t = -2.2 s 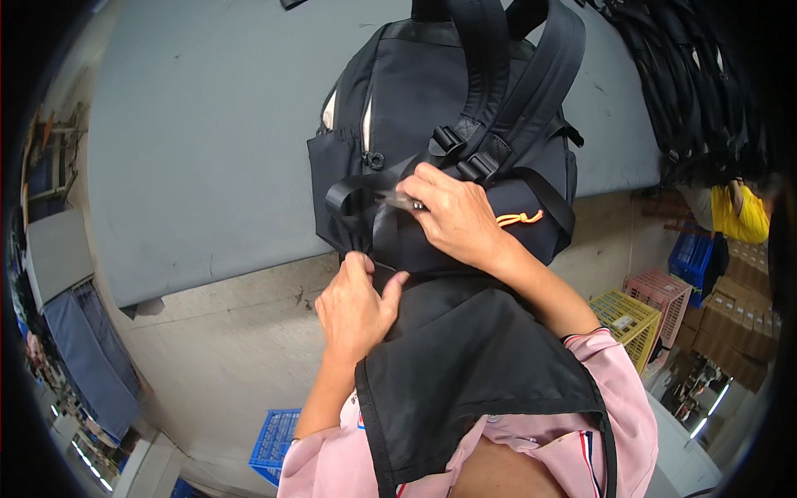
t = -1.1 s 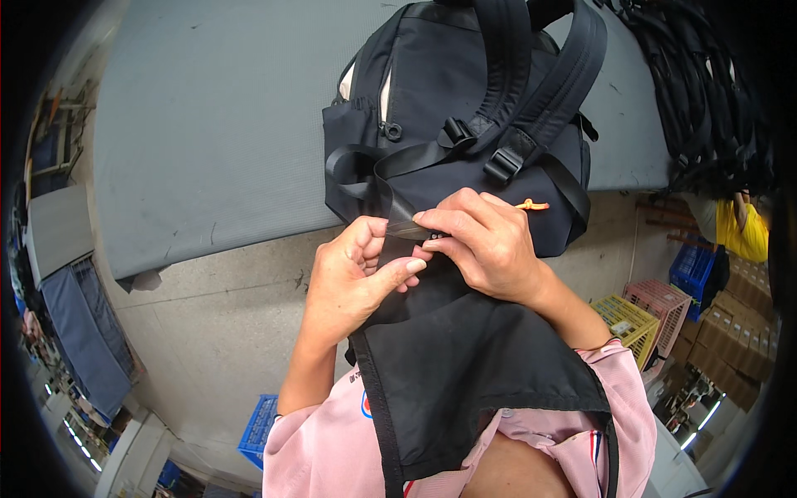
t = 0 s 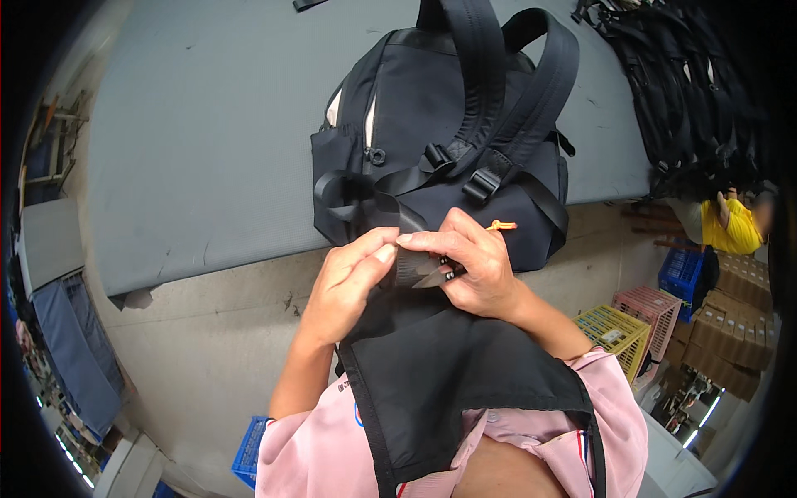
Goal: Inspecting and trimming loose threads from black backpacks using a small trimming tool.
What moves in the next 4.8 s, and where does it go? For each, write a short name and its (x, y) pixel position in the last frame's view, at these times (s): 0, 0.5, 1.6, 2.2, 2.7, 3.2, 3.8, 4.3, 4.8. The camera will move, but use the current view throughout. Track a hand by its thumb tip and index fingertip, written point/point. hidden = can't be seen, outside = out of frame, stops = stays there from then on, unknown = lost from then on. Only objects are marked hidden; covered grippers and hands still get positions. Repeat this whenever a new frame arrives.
black backpack: (438, 147) (442, 146) (435, 148) (445, 144) (448, 149) (446, 149) (444, 149) (333, 116) (325, 114)
thread snips with orange cord: (446, 270) (463, 193) (426, 303) (455, 249) (431, 233) (438, 231) (440, 298) (488, 199) (453, 166)
left hand: (387, 249)/(402, 243) (418, 231)/(402, 228) (326, 232)/(322, 198) (426, 180)/(398, 181) (432, 187)/(387, 190) (435, 177)/(393, 188) (385, 146)/(390, 168) (405, 203)/(399, 173) (385, 151)/(379, 167)
right hand: (433, 262)/(407, 242) (440, 206)/(440, 193) (424, 293)/(398, 277) (453, 249)/(441, 222) (432, 248)/(435, 224) (434, 246)/(436, 220) (445, 269)/(427, 257) (461, 189)/(460, 181) (432, 159)/(449, 152)

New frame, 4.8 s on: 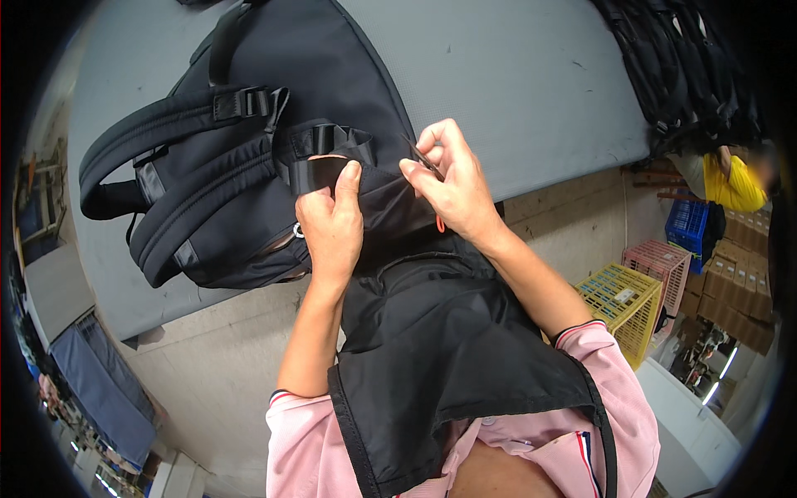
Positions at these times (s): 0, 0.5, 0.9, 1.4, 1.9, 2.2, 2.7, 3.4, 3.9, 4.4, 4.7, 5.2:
black backpack: (280, 137) (285, 139) (292, 148) (290, 163) (291, 158) (290, 168) (294, 172) (294, 173) (297, 195) (319, 184) (304, 188) (323, 198)
thread snips with orange cord: (430, 167) (442, 187) (409, 219) (432, 211) (467, 174) (434, 151) (421, 246) (422, 239) (446, 199) (462, 160) (456, 151) (496, 184)
left hand: (352, 164)/(350, 180) (355, 165)/(345, 197) (365, 187)/(346, 214) (361, 202)/(341, 224) (362, 202)/(342, 222) (359, 226)/(334, 239) (357, 224)/(322, 247) (357, 224)/(322, 245) (328, 303)/(322, 288) (370, 222)/(377, 204) (412, 126)/(402, 97) (438, 138)/(412, 142)
right hand: (405, 163)/(423, 152) (414, 196)/(418, 178) (427, 215)/(408, 203) (433, 210)/(415, 202) (435, 178)/(447, 175) (408, 166)/(418, 148) (434, 250)/(419, 233) (432, 248)/(422, 231) (439, 216)/(434, 180) (428, 158)/(450, 136) (422, 161)/(432, 139) (476, 193)/(485, 168)

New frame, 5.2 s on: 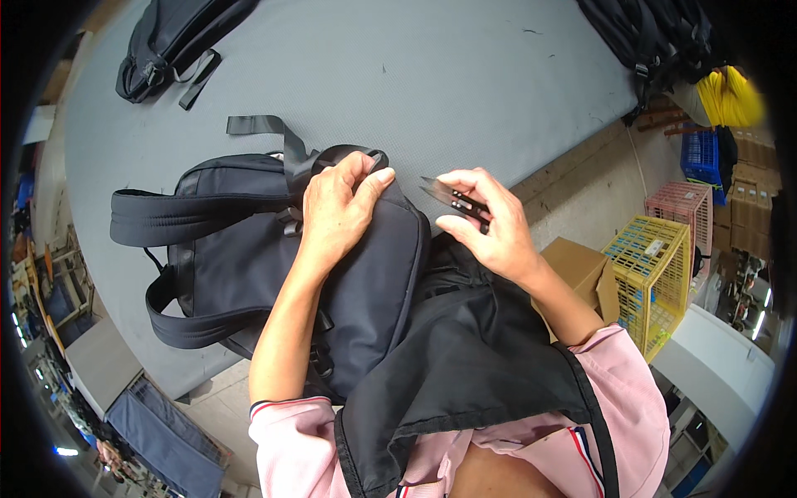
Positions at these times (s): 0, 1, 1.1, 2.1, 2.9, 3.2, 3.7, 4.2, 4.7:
black backpack: (299, 261) (305, 264) (305, 264) (301, 275) (336, 247) (336, 265) (327, 269) (324, 263) (329, 261)
thread snips with orange cord: (457, 202) (452, 231) (452, 231) (421, 226) (444, 199) (368, 209) (432, 247) (448, 285) (427, 259)
left hand: (388, 172)/(368, 180) (365, 225)/(354, 203) (361, 232)/(354, 211) (370, 256)/(322, 224) (342, 281)/(303, 248) (410, 300)/(310, 240) (410, 306)/(353, 240) (404, 282)/(346, 226) (411, 284)/(352, 225)
right hand: (438, 218)/(441, 189) (429, 237)/(429, 216) (426, 235)/(427, 218) (401, 234)/(401, 219) (415, 205)/(409, 200) (358, 222)/(330, 214) (407, 269)/(393, 249) (423, 307)/(424, 292) (427, 268)/(422, 246)

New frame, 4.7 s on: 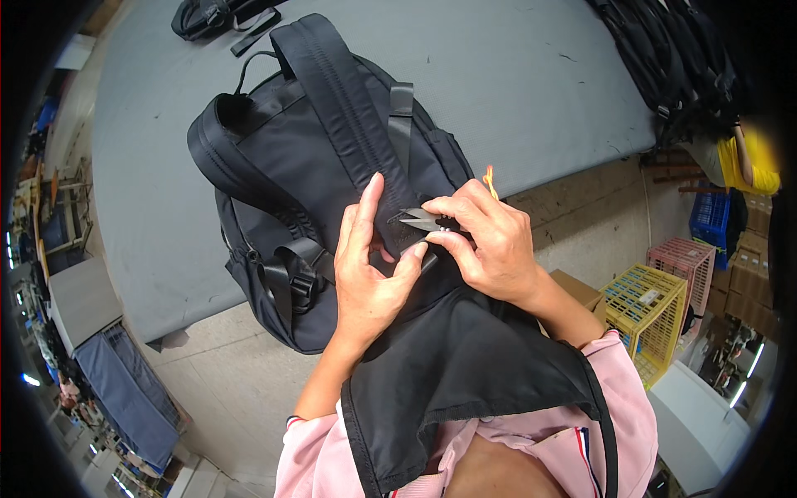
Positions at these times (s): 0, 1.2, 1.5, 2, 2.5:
thread snips with orange cord: (438, 223) (432, 141) (483, 176) (468, 220) (469, 220)
left hand: (417, 247)/(375, 175) (436, 258)/(423, 255) (439, 243)/(419, 211) (455, 270)/(431, 219) (453, 267)/(429, 216)
right hand: (436, 233)/(436, 207) (404, 167)/(397, 149) (449, 177)/(449, 156) (474, 227)/(470, 207) (473, 226)/(469, 209)

